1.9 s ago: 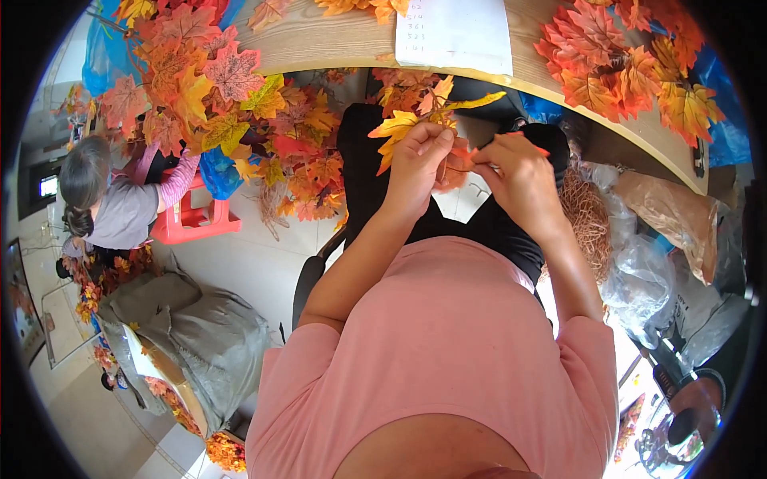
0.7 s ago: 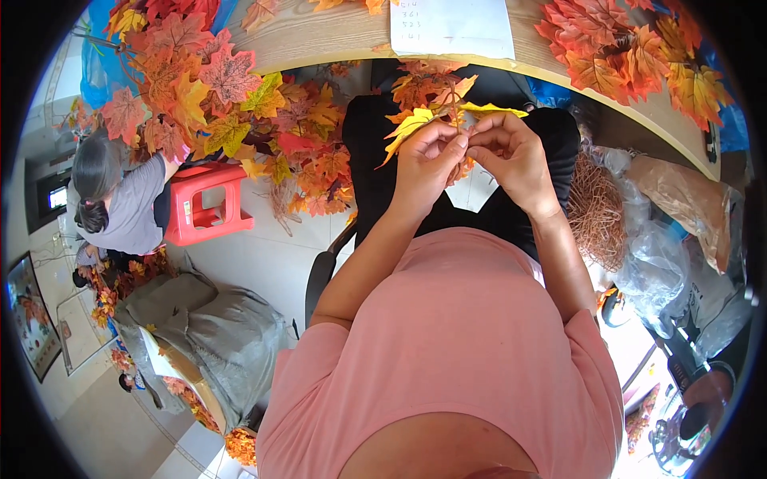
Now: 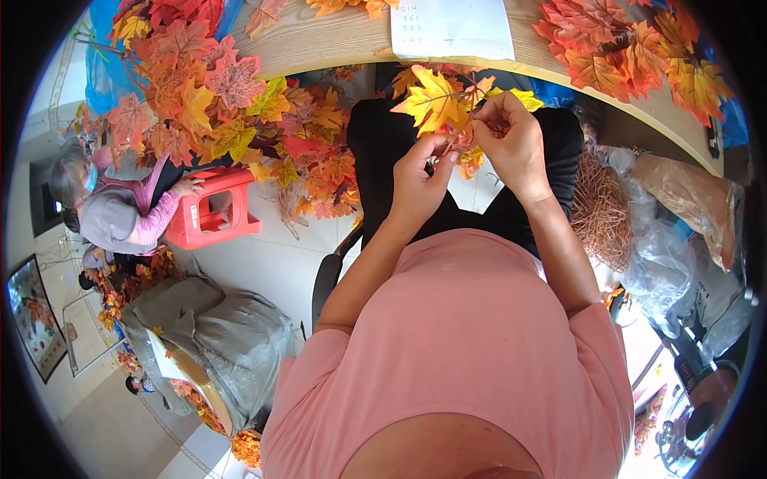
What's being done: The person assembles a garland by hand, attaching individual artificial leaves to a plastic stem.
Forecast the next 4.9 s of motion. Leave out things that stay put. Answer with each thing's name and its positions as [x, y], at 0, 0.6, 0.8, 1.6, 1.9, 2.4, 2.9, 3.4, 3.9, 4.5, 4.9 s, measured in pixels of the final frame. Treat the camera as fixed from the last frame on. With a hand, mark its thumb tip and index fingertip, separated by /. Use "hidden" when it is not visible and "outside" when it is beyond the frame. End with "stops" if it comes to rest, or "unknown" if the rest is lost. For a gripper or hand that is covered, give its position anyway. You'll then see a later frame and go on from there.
autumn leaf garland on brown stem: [453, 110] [458, 107] [439, 102] [412, 117] [410, 115] [412, 119] [411, 121] [411, 124] [414, 123] [415, 117] [464, 110]
burgundy and red leaf sprig: hidden hidden hidden hidden hidden outside outside outside outside outside [494, 163]
left hand: [457, 156]/[452, 140] [444, 139]/[463, 139] [433, 137]/[450, 134] [427, 130]/[439, 129] [425, 131]/[437, 129] [422, 133]/[435, 131] [423, 132]/[435, 129] [425, 131]/[437, 131] [428, 131]/[442, 130] [404, 113]/[412, 107] [456, 118]/[463, 118]
right hand: [479, 122]/[485, 120] [486, 105]/[487, 99] [471, 101]/[474, 96] outside outside outside outside outside outside outside [497, 151]/[499, 146]

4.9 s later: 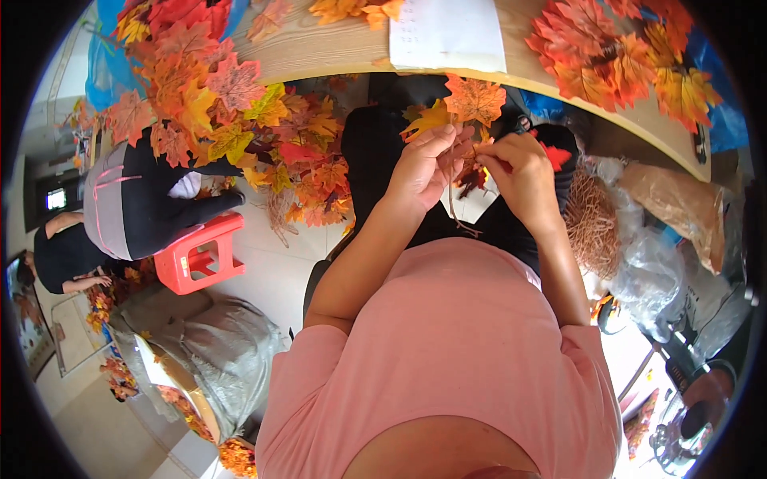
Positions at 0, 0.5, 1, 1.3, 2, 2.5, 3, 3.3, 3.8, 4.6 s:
autumn leaf garland on brown stem: [458, 120] [465, 125] [457, 129] [454, 132] [446, 125] [449, 130] [431, 133] [434, 112] [456, 113] [458, 117]
burgundy and red leaf sprig: [485, 171] [471, 164] [462, 175] [465, 188] [488, 154] [489, 117] [454, 109] [462, 92] [506, 107] [502, 132]
orange leaf sprig: hidden hidden hidden hidden outside outside outside [489, 151] [468, 180] [467, 191]
left hand: [450, 127]/[457, 128] [455, 135]/[464, 134] [460, 146]/[463, 147] [456, 149]/[461, 150] [448, 159]/[454, 161] [450, 149]/[456, 146] [429, 151]/[438, 147] [428, 132]/[441, 129] [448, 140]/[459, 139] [453, 153]/[464, 152]
right hand: [489, 160]/[491, 154] [474, 157]/[472, 149] [467, 158]/[461, 156] [462, 159]/[456, 160] [464, 137]/[466, 134] outside outside [513, 135]/[510, 129] [472, 160]/[468, 156] [465, 162]/[460, 158]

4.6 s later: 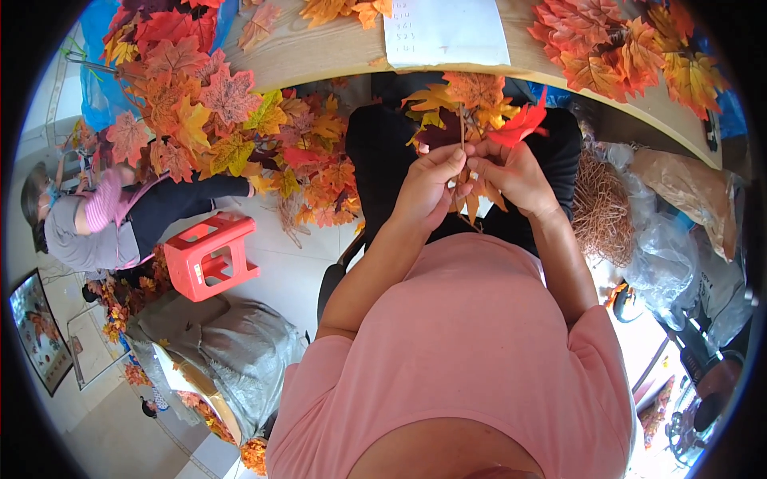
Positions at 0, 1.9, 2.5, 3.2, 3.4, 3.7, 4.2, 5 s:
autumn leaf garland on brown stem: [463, 114] [425, 103] [448, 106] [459, 118] [460, 119] [439, 136] [421, 123] [462, 126]
burgundy and red leaf sprig: [509, 127] [451, 75] [500, 91] hidden hidden hidden hidden hidden
orange leaf sprig: [477, 189] [407, 117] [413, 122] [440, 120] [447, 111] hidden hidden hidden
yellow-green leaf sprig: hidden [471, 176] [460, 187] [474, 154] [473, 153] [456, 134] [424, 101] [463, 105]
left hand: [459, 152]/[471, 149] [452, 119]/[457, 125] [464, 139]/[465, 140] [461, 174]/[458, 162] [451, 165]/[455, 162] [440, 143]/[449, 140] [430, 141]/[438, 136] [446, 136]/[459, 133]
right hand: [472, 160]/[467, 156] [495, 155]/[493, 149] [475, 153]/[475, 146] [491, 124]/[492, 120] [488, 111]/[492, 109] [456, 102]/[452, 97] outside [629, 44]/[629, 33]

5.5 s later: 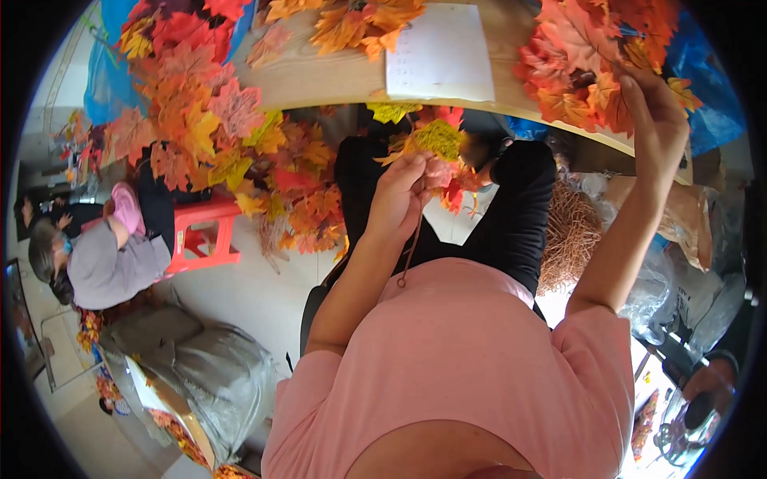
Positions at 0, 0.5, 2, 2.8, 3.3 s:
autumn leaf garland on brown stem: [431, 146] [426, 149] [428, 151] [403, 168] [393, 167]
yellow-green leaf sprig: [419, 128] [414, 127] [431, 134] [382, 159] [373, 162]
coral and orange leaf sprig: [599, 66] [598, 107] [444, 195] hidden hidden
pale pink and orange leaf sprig: [270, 44] [270, 44] [270, 44] [270, 44] [267, 62]
left hand: [417, 160]/[427, 157] [413, 155]/[421, 150] [437, 174]/[442, 169] [418, 179]/[422, 184] [409, 177]/[418, 179]
right hand: [622, 74]/[620, 64] [617, 93]/[612, 86] [446, 186]/[444, 182] [266, 59]/[269, 53] [257, 42]/[258, 33]

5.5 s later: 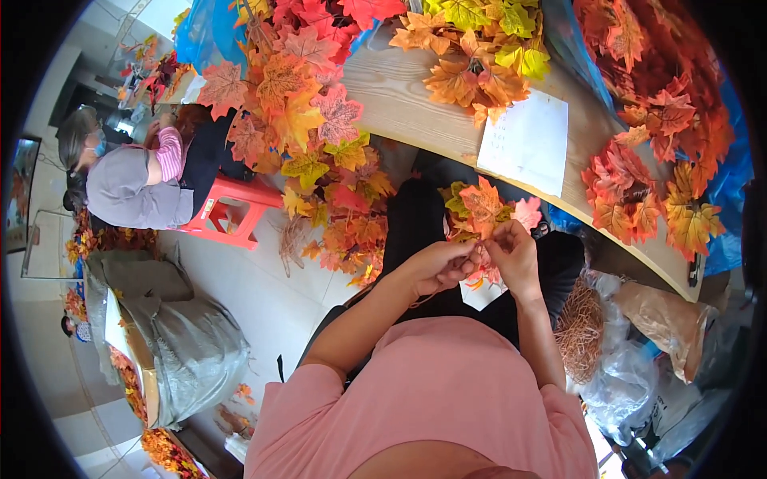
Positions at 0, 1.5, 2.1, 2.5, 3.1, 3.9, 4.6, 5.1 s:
autumn leaf garland on brown stem: [479, 222] [491, 219] [471, 208] [487, 215] [496, 214] [480, 221] [433, 184] [351, 191]
yellow-green leaf sprig: [459, 200] [476, 201] [447, 181] [474, 194] [485, 195] [466, 199] [318, 221] [347, 170]
salmon and orange leaf sprig: hidden [658, 195] [563, 257] [498, 259] [493, 224] [524, 216] [374, 209] [394, 124]
left hand: [473, 246]/[474, 256] [486, 235]/[497, 237] [478, 210]/[481, 215] [496, 233]/[496, 234] [501, 246]/[503, 245] [488, 224]/[496, 229] [428, 151]/[431, 140] [328, 187]/[346, 179]
right hand: [490, 239]/[497, 234] [669, 186]/[669, 182] [577, 276]/[582, 267] [502, 259]/[505, 254] [504, 257]/[506, 253] [495, 254]/[491, 238] [420, 201]/[398, 164] [585, 75]/[510, 48]

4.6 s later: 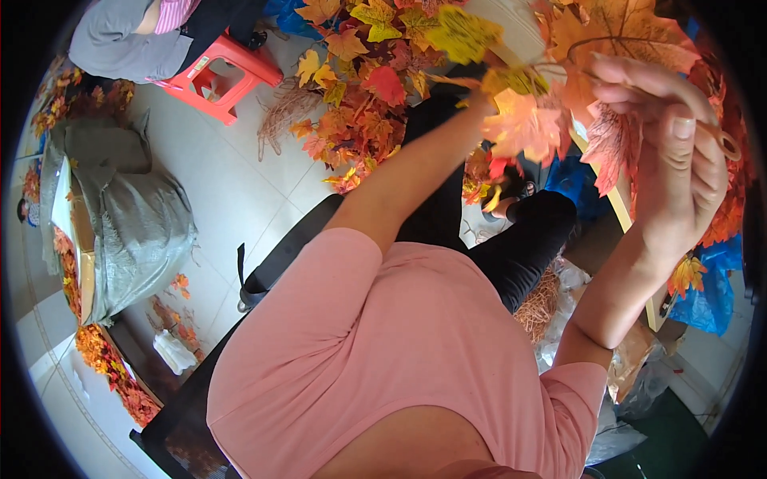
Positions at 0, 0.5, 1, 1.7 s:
autumn leaf garland on brown stem: [521, 102] [449, 60] [152, 98] [346, 43]
yellow-green leaf sprig: [482, 50] [459, 37] [423, 21] [373, 4]
salmon and orange leaf sprig: [581, 78] [562, 27] outside outside
left hand: [493, 76]/[498, 69] [389, 55]/[406, 59] unknown

